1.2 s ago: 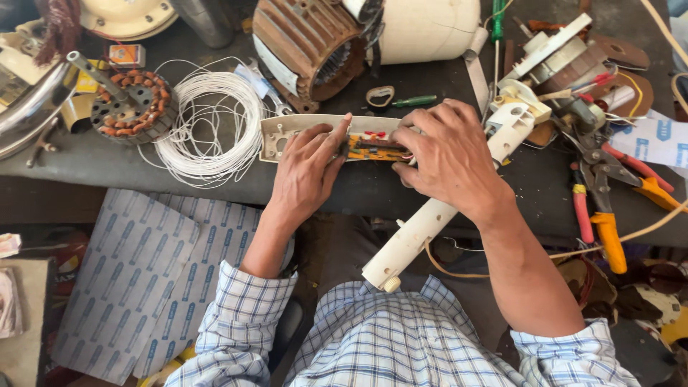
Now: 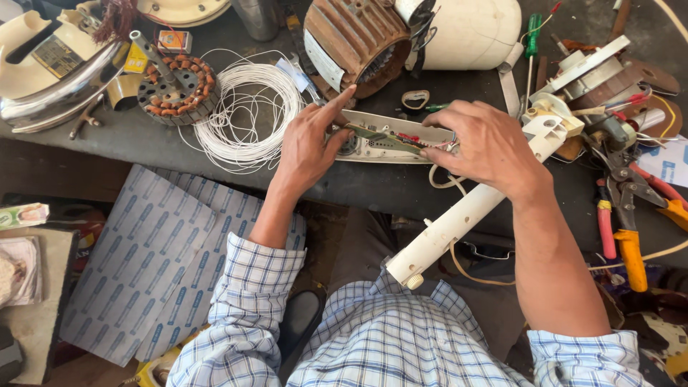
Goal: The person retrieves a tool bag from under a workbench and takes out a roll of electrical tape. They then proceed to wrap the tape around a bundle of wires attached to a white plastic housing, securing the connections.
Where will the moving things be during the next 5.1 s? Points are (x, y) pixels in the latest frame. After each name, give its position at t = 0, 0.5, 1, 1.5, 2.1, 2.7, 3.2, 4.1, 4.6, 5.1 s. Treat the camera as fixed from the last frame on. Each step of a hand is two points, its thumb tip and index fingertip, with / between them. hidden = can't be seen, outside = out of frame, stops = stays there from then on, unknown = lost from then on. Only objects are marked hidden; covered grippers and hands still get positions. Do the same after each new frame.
green circuit board: (385, 138) (402, 136) (402, 139) (395, 147) (392, 154) (397, 157) (403, 184) (398, 153) (394, 148) (395, 147)
long white plastic housing: (383, 146) (390, 144) (392, 150) (392, 136) (384, 132) (394, 135) (400, 152) (394, 133) stops
white plastic fan stand tube: (476, 204) (476, 204) (476, 204) (476, 204) (476, 204) (476, 204) (519, 222) (469, 205) stops
left hand: (350, 133)/(351, 81) (360, 125)/(373, 93) (364, 124)/(375, 101) (353, 136)/(362, 104) (346, 136)/(355, 111) (347, 137)/(357, 110) (361, 157)/(373, 124) (350, 136)/(355, 102) (369, 147)/(356, 99) (372, 153)/(362, 93)
right hand: (428, 153)/(434, 124) (446, 143)/(457, 121) (452, 178)/(470, 167) (441, 181)/(459, 161) (436, 190)/(464, 120) (429, 227)/(458, 191) (472, 256)/(487, 245) (438, 188)/(456, 143) (430, 176)/(440, 134) (427, 177)/(439, 142)

